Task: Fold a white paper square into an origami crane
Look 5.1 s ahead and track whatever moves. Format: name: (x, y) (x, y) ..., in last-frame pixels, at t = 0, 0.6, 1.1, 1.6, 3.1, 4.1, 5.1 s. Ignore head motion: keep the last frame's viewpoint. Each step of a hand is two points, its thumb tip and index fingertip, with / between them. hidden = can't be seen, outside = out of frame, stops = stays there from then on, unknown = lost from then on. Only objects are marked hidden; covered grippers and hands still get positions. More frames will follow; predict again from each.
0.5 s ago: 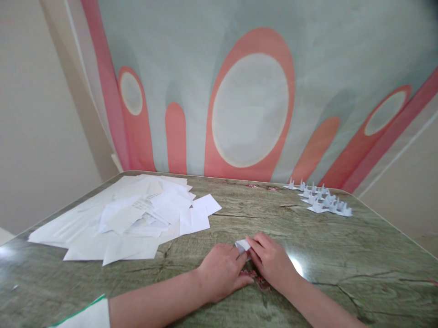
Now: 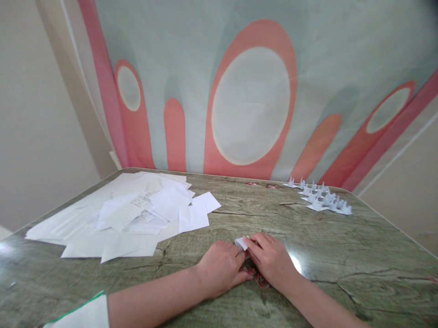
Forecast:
folded white paper square: (242, 243) (243, 244) (247, 248) stops
left hand: (252, 276)/(244, 259) (254, 278)/(245, 258) (250, 269)/(245, 256) (254, 273)/(252, 250) (244, 257)/(246, 243) (238, 249)/(244, 245) (237, 244)/(236, 244)
right hand: (250, 249)/(244, 242) (253, 247)/(249, 243) (252, 247)/(252, 249) (258, 250)/(252, 246) (254, 250)/(247, 247) (250, 262)/(246, 247) (250, 245)/(249, 247)

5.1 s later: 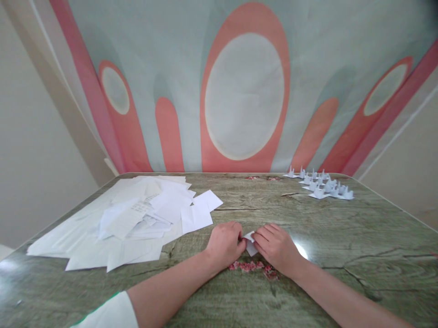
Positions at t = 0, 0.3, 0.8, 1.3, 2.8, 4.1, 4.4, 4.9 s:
folded white paper square: (251, 243) (252, 244) (251, 244) (252, 244) (251, 243) (252, 247) (252, 252) (251, 252)
left hand: (242, 240)/(241, 240) (243, 240)/(243, 242) (245, 239)/(245, 241) (249, 241)/(245, 240) (250, 250)/(247, 237) (248, 241)/(249, 234) (250, 243)/(253, 240) (251, 241)/(251, 242)

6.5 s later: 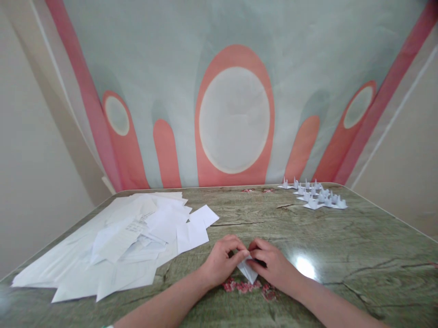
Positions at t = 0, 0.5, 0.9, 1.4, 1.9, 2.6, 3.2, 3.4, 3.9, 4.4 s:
left hand: (249, 253)/(248, 258) (244, 261)/(243, 261) (242, 260)/(245, 262) (243, 262)/(246, 262) (245, 265)/(245, 265) (248, 285)/(255, 271) (247, 301)/(257, 281) (245, 304)/(257, 282) (249, 291)/(250, 272) (251, 275)/(245, 270)
right hand: (250, 263)/(249, 267) (251, 262)/(248, 265) (252, 261)/(247, 263) (253, 262)/(245, 263) (257, 265)/(250, 266) (260, 271)/(251, 265) (269, 270)/(249, 263) (264, 255)/(249, 258) (255, 267)/(256, 260) (253, 265)/(256, 265)

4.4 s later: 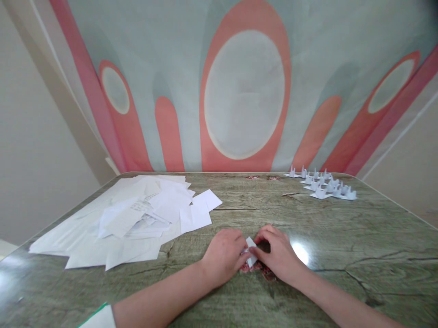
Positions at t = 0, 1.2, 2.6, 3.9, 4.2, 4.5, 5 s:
folded white paper square: (250, 251) (250, 239) (251, 238) (250, 244) (250, 242) (249, 241) (249, 238)
left hand: (251, 257)/(245, 252) (246, 238)/(246, 239) (249, 250)/(255, 238) (252, 255)/(256, 238) (249, 250)/(254, 239) (246, 246)/(255, 235) (245, 244)/(252, 231)
right hand: (254, 248)/(256, 248) (255, 242)/(257, 250) (262, 235)/(258, 232) (259, 243)/(255, 237) (257, 242)/(255, 238) (257, 242)/(253, 237) (258, 240)/(254, 234)

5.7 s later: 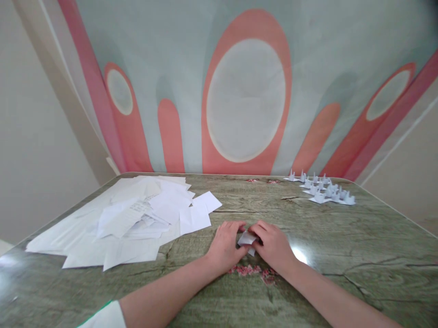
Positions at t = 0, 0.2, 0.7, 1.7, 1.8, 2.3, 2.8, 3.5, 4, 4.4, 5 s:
left hand: (246, 247)/(247, 227) (248, 249)/(248, 226) (249, 249)/(251, 230) (250, 250)/(251, 230) (250, 249)/(251, 230) (251, 248)/(253, 234) (253, 248)/(255, 234) (252, 248)/(256, 232) (252, 247)/(257, 231) (258, 246)/(258, 232) (256, 242)/(259, 234)

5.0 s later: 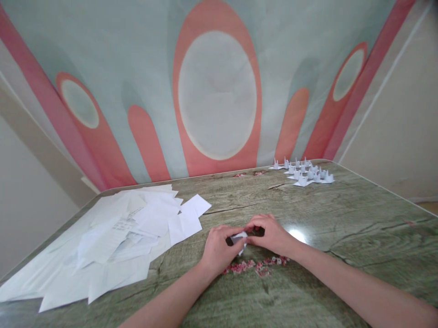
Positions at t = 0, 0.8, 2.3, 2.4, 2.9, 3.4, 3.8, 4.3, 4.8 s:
left hand: (246, 239)/(248, 230) (243, 237)/(249, 229) (246, 238)/(251, 232) (245, 237)/(250, 232) (243, 240)/(248, 231) (243, 239)/(249, 232) (245, 241)/(251, 236) (246, 248)/(249, 236) (246, 247)/(247, 236)

